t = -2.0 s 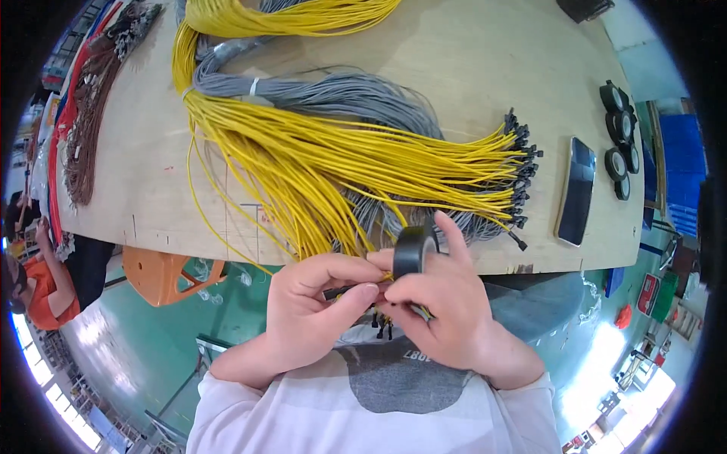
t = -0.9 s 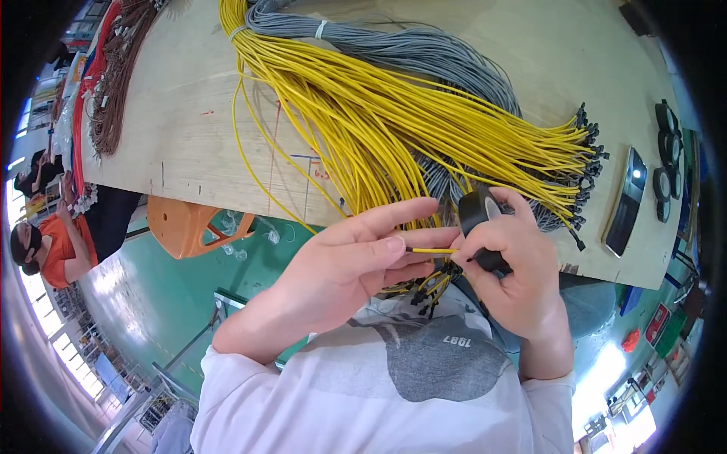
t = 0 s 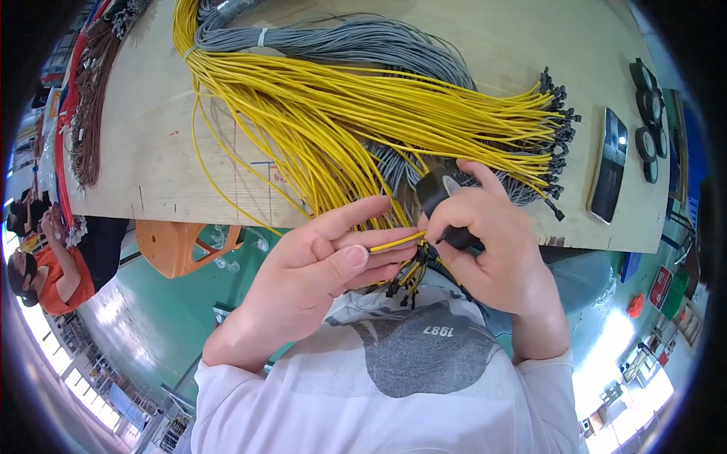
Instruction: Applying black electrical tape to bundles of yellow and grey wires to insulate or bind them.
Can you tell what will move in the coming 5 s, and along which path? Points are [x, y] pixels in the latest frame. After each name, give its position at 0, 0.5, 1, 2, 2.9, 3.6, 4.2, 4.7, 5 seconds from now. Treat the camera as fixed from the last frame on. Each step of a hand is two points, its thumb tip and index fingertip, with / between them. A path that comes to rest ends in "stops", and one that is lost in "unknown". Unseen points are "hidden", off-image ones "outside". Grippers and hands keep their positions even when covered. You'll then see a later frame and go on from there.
black electrical tape roll: [444, 207] [433, 205] [433, 284] [426, 272] [406, 256] [396, 216] [387, 184] [491, 272] [477, 265]
yellow and grey wire pair: [400, 242] [411, 242] [414, 236] [415, 228] [416, 223] [425, 211] [430, 211] [447, 253] [452, 230]
left hand: [373, 243]/[383, 202] [398, 249]/[409, 237] [406, 237]/[408, 237] [411, 234]/[410, 239] [389, 244]/[398, 235] [409, 240]/[389, 243] [400, 246]/[405, 237] [452, 247]/[467, 246] [458, 236]/[462, 242]
right hand: [444, 242]/[434, 229] [430, 250]/[417, 233] [439, 260]/[418, 248] [432, 240]/[413, 216] [431, 223]/[424, 219] [446, 195]/[435, 189] [365, 182]/[368, 157] [491, 306]/[506, 243] [470, 272]/[471, 244]

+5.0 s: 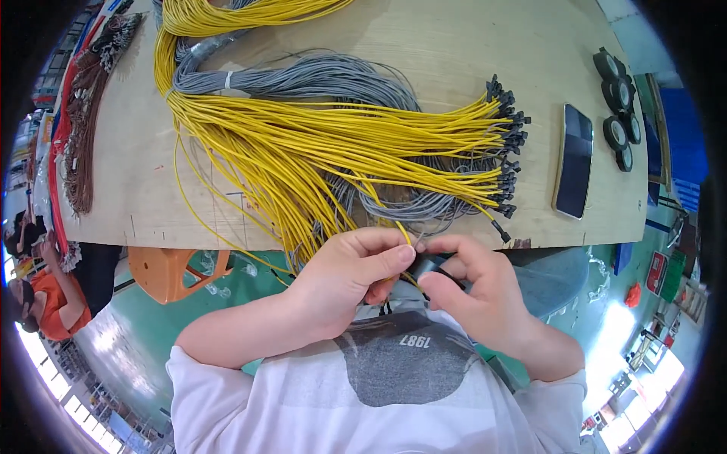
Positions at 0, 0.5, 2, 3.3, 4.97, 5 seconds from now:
black electrical tape roll: [435, 272] [437, 282] [488, 249] [525, 214] [426, 229] [428, 229]
yellow and grey wire pair: [407, 242] [401, 248] [404, 269] hidden hidden hidden
yellow and grey wire pair: hidden hidden hidden [480, 214] [384, 260] [387, 262]
left hand: [411, 247]/[418, 252] [413, 256]/[413, 262] [378, 278]/[387, 245] [452, 232]/[464, 217] [372, 264]/[371, 244] [372, 266]/[369, 241]
right hand: [426, 279]/[429, 253] [413, 274]/[410, 282] [471, 250]/[487, 233] [511, 219]/[532, 200] [426, 279]/[409, 272] [425, 280]/[406, 272]

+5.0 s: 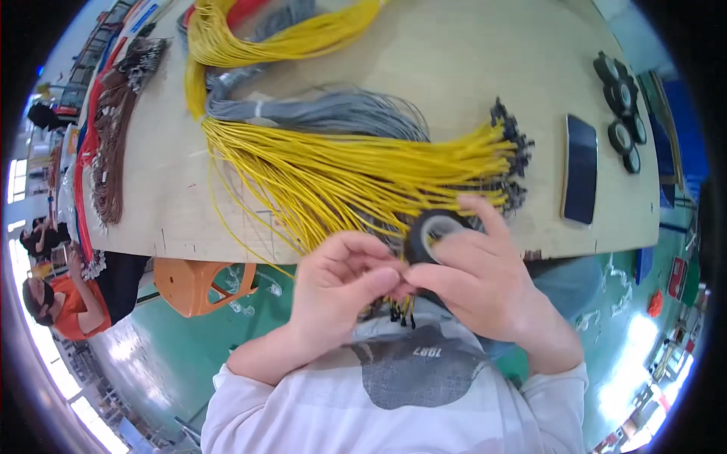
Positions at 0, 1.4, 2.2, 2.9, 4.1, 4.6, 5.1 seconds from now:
black electrical tape roll: [438, 238] [455, 225] [456, 225] [460, 230] [422, 228] [566, 238] [423, 285]
yellow and grey wire pair: [402, 269] [418, 264] [414, 263] [413, 264] [407, 267] [416, 251] [418, 260]
left hand: [388, 273]/[386, 251] [395, 270]/[408, 220] [387, 269]/[404, 224] [382, 274]/[395, 223] [396, 267]/[406, 253] [403, 267]/[409, 259] [407, 278]/[413, 268]
right hand: [437, 286]/[419, 277] [459, 263]/[448, 253] [446, 271]/[444, 258] [444, 274]/[449, 259] [429, 268]/[413, 255] [588, 227]/[577, 208] [430, 281]/[417, 260]

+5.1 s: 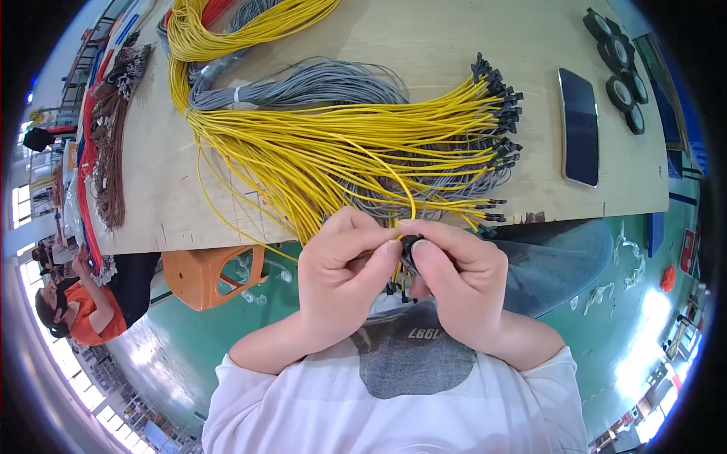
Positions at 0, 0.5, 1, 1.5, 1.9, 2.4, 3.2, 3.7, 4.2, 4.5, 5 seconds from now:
black electrical tape roll: [412, 254] [381, 255] [350, 255] [323, 204] [374, 251] [492, 219] [467, 244] [450, 259] [542, 259] [512, 205] [501, 204]
yellow and grey wire pair: [406, 228] [396, 226] [341, 221] [345, 237] [370, 216] hidden hidden [415, 250] [371, 258] [336, 233] hidden
left hand: [396, 249]/[402, 237] [387, 242]/[387, 236] [329, 226]/[320, 240] [342, 243]/[333, 244] [389, 258]/[409, 237] [469, 205]/[467, 207] [482, 213]/[473, 220] [426, 264]/[419, 259] [373, 274]/[369, 252] [331, 267]/[332, 249] [454, 233]/[468, 204]
right hand: [420, 250]/[404, 228] [399, 239]/[390, 204] [364, 231]/[356, 221] [358, 219]/[344, 199] [398, 235]/[387, 193] [479, 221]/[490, 192] [480, 221]/[471, 176] [425, 276]/[423, 275] [544, 259]/[545, 262] [499, 236]/[503, 220] [501, 221]/[497, 205]

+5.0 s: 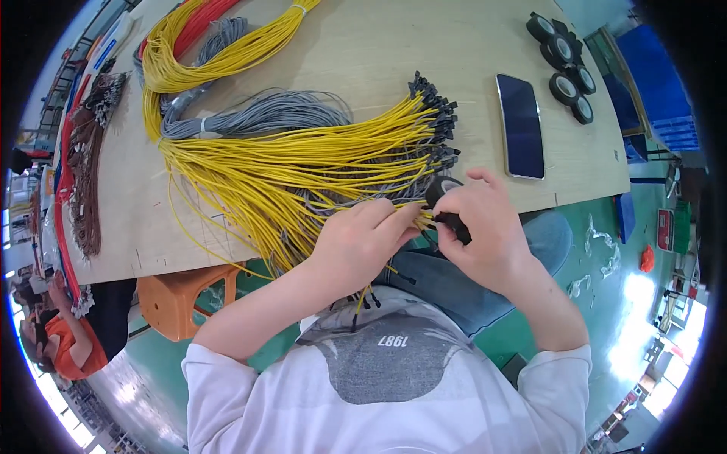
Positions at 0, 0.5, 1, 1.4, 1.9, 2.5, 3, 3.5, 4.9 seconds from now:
black electrical tape roll: [448, 207] [336, 269] [289, 272] [298, 283] [519, 184] [307, 196] [314, 206] [311, 202] [334, 267]
yellow and grey wire pair: hidden hidden hidden hidden hidden [282, 237] [294, 244] [289, 246] [320, 247]
left hand: [408, 239]/[417, 211] [482, 376]/[498, 362] [494, 396]/[503, 385] [496, 387]/[498, 379] [435, 190]/[419, 175] [267, 251]/[266, 243] [223, 214]/[278, 202] [255, 238]/[286, 211] [308, 260]/[309, 260]
right hand: [451, 223]/[443, 207] [346, 310]/[319, 263] [294, 321]/[282, 279] [301, 320]/[294, 286] [531, 200]/[542, 164] [308, 247]/[299, 211] [328, 239]/[314, 227] [328, 237]/[312, 227] [355, 275]/[333, 264]

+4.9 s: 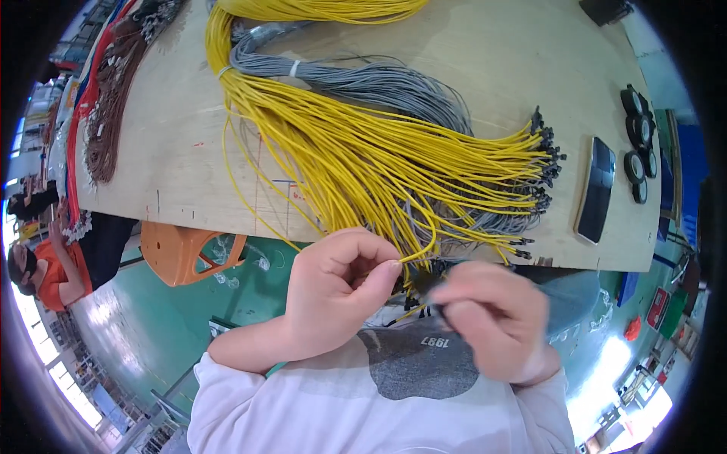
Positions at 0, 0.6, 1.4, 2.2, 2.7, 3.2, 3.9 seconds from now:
black electrical tape roll: [437, 291] [433, 283] [376, 242] [473, 296] [448, 313] [463, 325] [551, 213]
yellow and grey wire pair: [413, 258] [418, 266] [390, 260] [453, 254] [417, 280] [411, 313] [306, 224]
left hand: [396, 268]/[396, 267] [407, 279]/[408, 269] [373, 271]/[370, 262] [446, 275]/[469, 261] [427, 298]/[411, 282] [417, 338]/[391, 344] [282, 257]/[282, 251]
right hand: [454, 303]/[442, 290] [423, 271]/[419, 244] [408, 267]/[413, 253] [471, 313]/[480, 262] [429, 315]/[422, 307] [453, 351]/[447, 346] [545, 231]/[548, 221]

